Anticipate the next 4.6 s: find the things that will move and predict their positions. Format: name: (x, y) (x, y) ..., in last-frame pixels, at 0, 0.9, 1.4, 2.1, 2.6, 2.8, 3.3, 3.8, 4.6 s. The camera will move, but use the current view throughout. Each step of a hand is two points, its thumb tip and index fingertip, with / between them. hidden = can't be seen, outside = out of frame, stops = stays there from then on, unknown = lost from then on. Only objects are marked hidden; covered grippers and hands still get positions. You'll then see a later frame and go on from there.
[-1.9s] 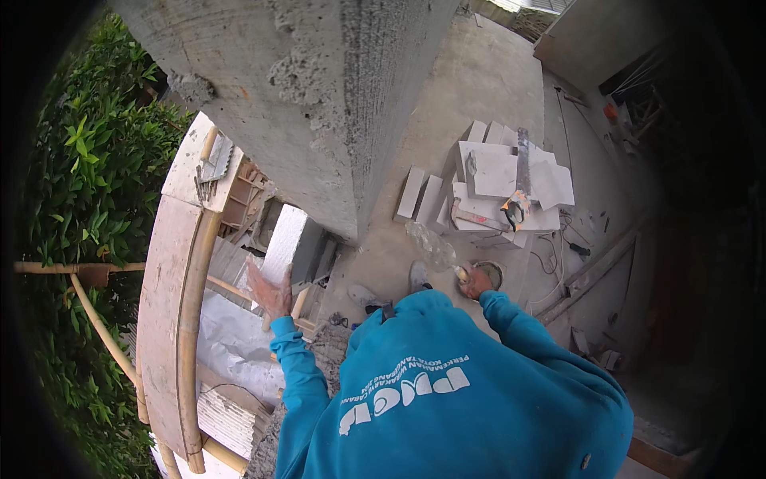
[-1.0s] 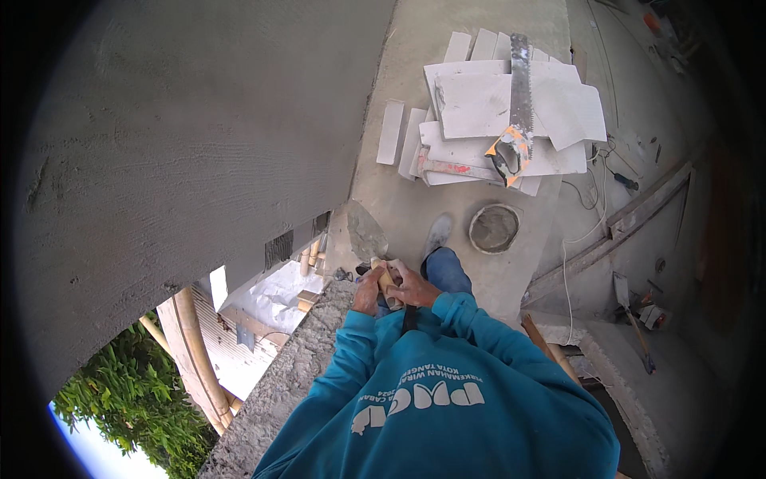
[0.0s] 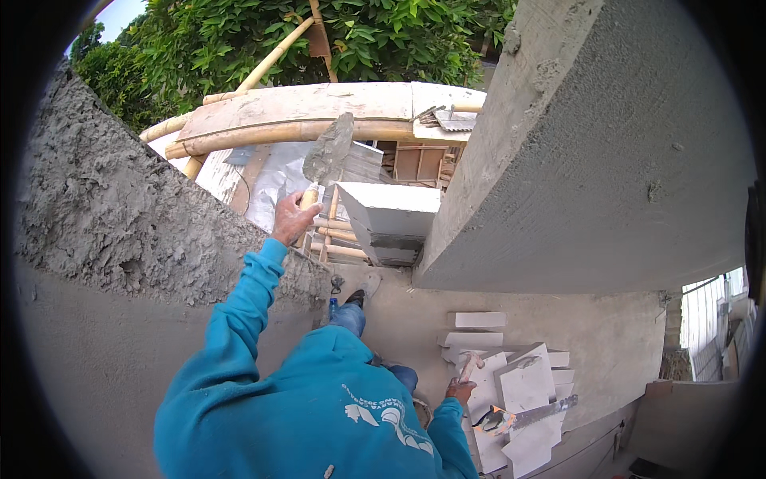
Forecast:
pointed trowel with wooden handle: (324, 159) (388, 99) (378, 94) stops
claw hammer with red handle: (467, 370) (402, 325) (406, 285) (421, 241) (422, 225) (422, 217) (429, 232) (421, 227) (417, 225)
left hand: (321, 206)/(312, 199) (371, 111)/(368, 104) (393, 187)/(392, 162) (386, 221)/(396, 199) (385, 233)/(396, 202) (385, 231)/(397, 201) (386, 231)/(398, 204) (387, 221)/(398, 201) (388, 231)/(398, 205)
right hand: (453, 379)/(465, 384) (394, 356)/(406, 359) (395, 316)/(403, 322) (404, 276)/(419, 280) (409, 259)/(426, 258) (409, 255)/(423, 255) (411, 269)/(428, 265) (408, 265)/(422, 264) (405, 262)/(417, 258)

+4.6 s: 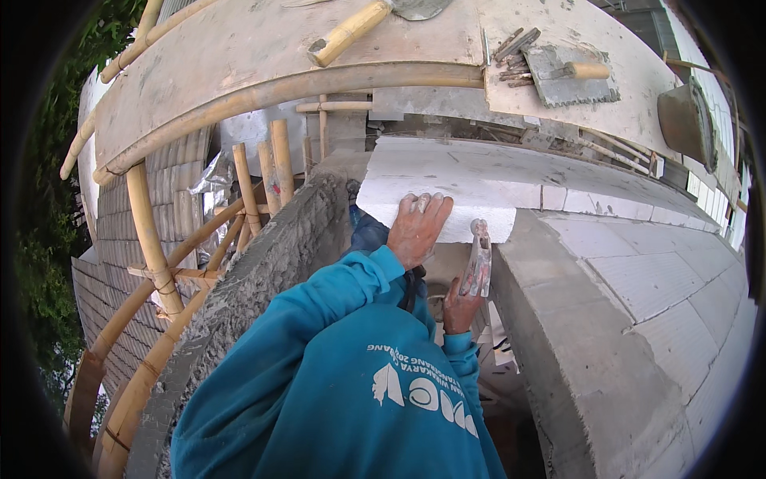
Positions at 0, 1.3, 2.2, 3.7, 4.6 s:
claw hammer with red handle: (476, 261) (458, 265) (451, 310) (486, 236) (488, 240)
left hand: (433, 234)/(447, 200) (432, 221)/(446, 190) (431, 221)/(445, 186) (425, 224)/(441, 176) (393, 204)/(391, 177)
right hand: (454, 278)/(467, 266) (443, 284)/(450, 283) (436, 324)/(441, 323) (469, 264)/(477, 264) (471, 265)/(477, 264)

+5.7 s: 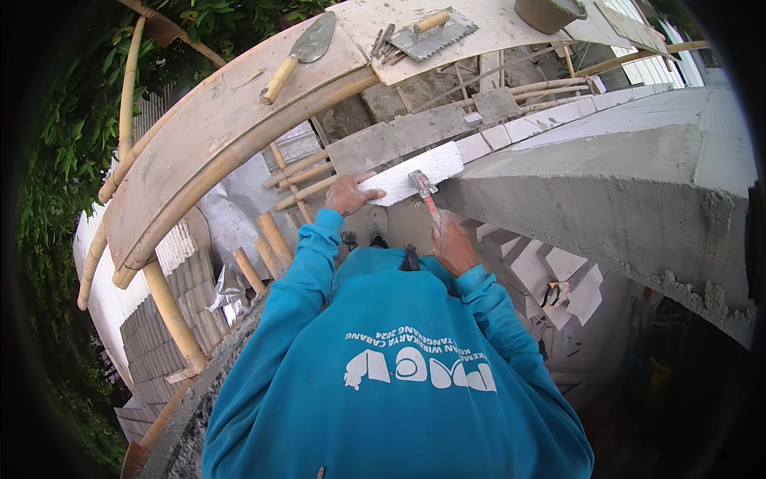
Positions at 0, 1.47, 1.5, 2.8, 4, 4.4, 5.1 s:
claw hammer with red handle: (427, 199) (445, 204) (444, 203) (443, 211) (463, 214) (458, 210) (456, 202)
left hand: (383, 197)/(373, 177) (413, 206)/(405, 165) (412, 205)/(404, 165) (412, 197)/(405, 157) (415, 198)/(415, 163) (417, 205)/(417, 166) (418, 197)/(417, 163)
right hand: (433, 229)/(439, 218) (442, 241)/(448, 229) (442, 238)/(447, 226) (442, 239)/(449, 233) (456, 240)/(462, 236) (451, 234)/(458, 222) (451, 231)/(459, 218)

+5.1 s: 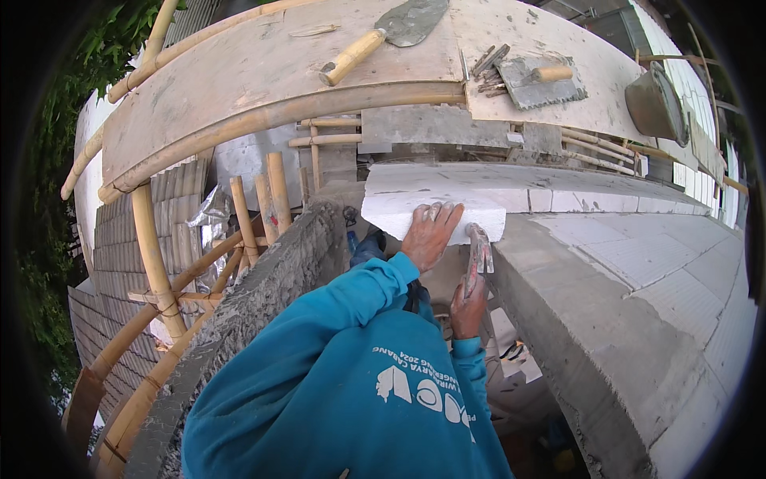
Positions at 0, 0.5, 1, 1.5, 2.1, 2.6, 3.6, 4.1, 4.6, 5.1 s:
pointed trowel with wooden handle: (390, 31) (390, 31) (390, 31) (390, 31) (390, 31) (390, 31) (390, 31) (390, 31) (390, 31) outside
claw hammer with red handle: (476, 259) (484, 262) (474, 255) (467, 257) (441, 320) (427, 332) (495, 179) (579, 94) (571, 108) (567, 114)
left hand: (443, 237)/(458, 206) (444, 235)/(459, 205) (443, 237)/(458, 203) (439, 233)/(452, 198) (439, 223)/(452, 183) (442, 230)/(447, 184) (337, 208)/(297, 192) (302, 214)/(271, 204) (343, 76)/(300, 60) (414, 42)/(395, 26)
right hand: (459, 285)/(472, 274) (464, 284)/(477, 270) (458, 280)/(468, 269) (453, 284)/(463, 279) (426, 334)/(434, 333) (411, 338)/(410, 340) (472, 189)/(499, 174) (565, 92)/(572, 104) (557, 104)/(574, 116) (477, 191)/(503, 167)

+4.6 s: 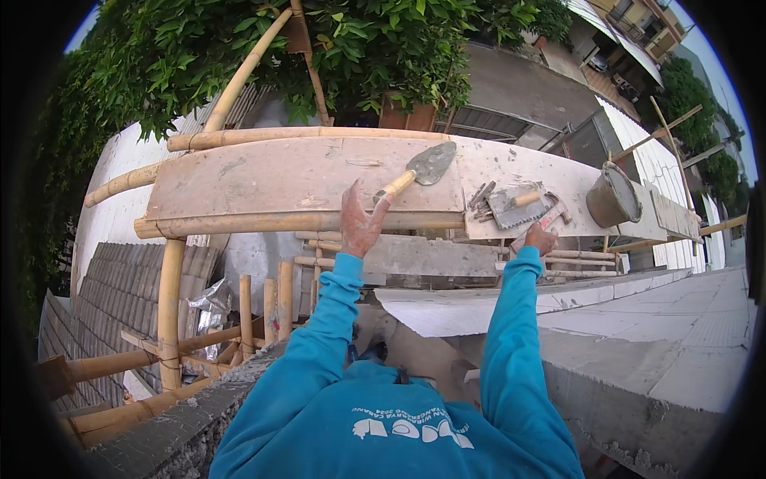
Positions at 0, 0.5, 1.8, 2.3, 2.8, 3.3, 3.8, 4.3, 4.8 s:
pointed trowel with wooden handle: (420, 171) (459, 150) (621, 202) stops
small white block offcut: (537, 462) (537, 462) (537, 462) (537, 462) (537, 462) (535, 460) (533, 461) (499, 420) (470, 368)
left hand: (389, 201)/(358, 182) (436, 182)/(423, 168) (605, 182)/(613, 150) (602, 246)/(595, 196) (544, 455)/(557, 443) (493, 443)/(499, 431) (489, 445)/(493, 434) (470, 432)/(476, 420) (426, 401)/(429, 388)
right hand: (534, 223)/(547, 231) (475, 288)/(493, 269) (412, 438)/(419, 432) (415, 430)/(420, 427) (462, 453)/(462, 455) (518, 454)/(516, 466) (524, 463)/(518, 469) (511, 439)/(510, 443) (487, 404)/(494, 405)

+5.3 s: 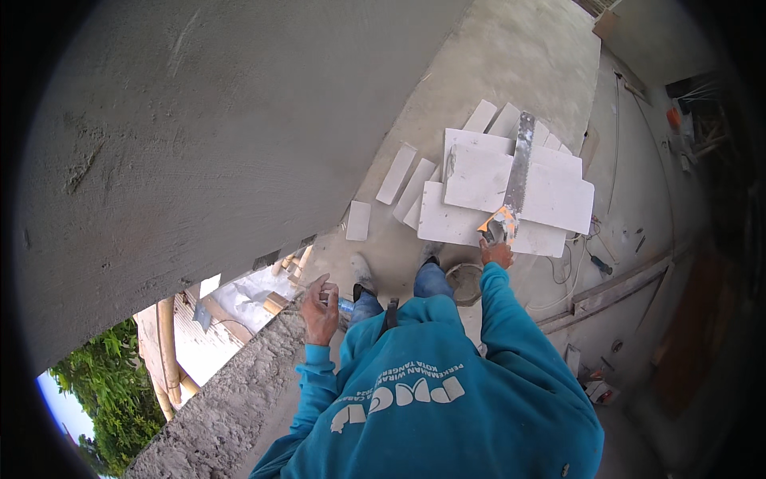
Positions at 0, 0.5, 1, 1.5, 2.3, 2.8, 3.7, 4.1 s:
hand saw with orange handle: (516, 182) (516, 188) (543, 165) (236, 401) (118, 222) (156, 177) (160, 182) (160, 182)
left hand: (335, 291)/(327, 277) (343, 288)/(331, 275) (310, 304)/(300, 293) (246, 310)/(239, 305) (242, 321)/(238, 318) (262, 341)/(260, 337) (260, 318)/(257, 312) (265, 309)/(262, 303)
right hand: (482, 241)/(500, 244) (481, 237)/(495, 227) (506, 178)/(520, 176) (208, 420)/(202, 409) (147, 259)/(141, 244) (169, 210)/(165, 197) (230, 289)/(224, 282) (349, 268)/(347, 263)

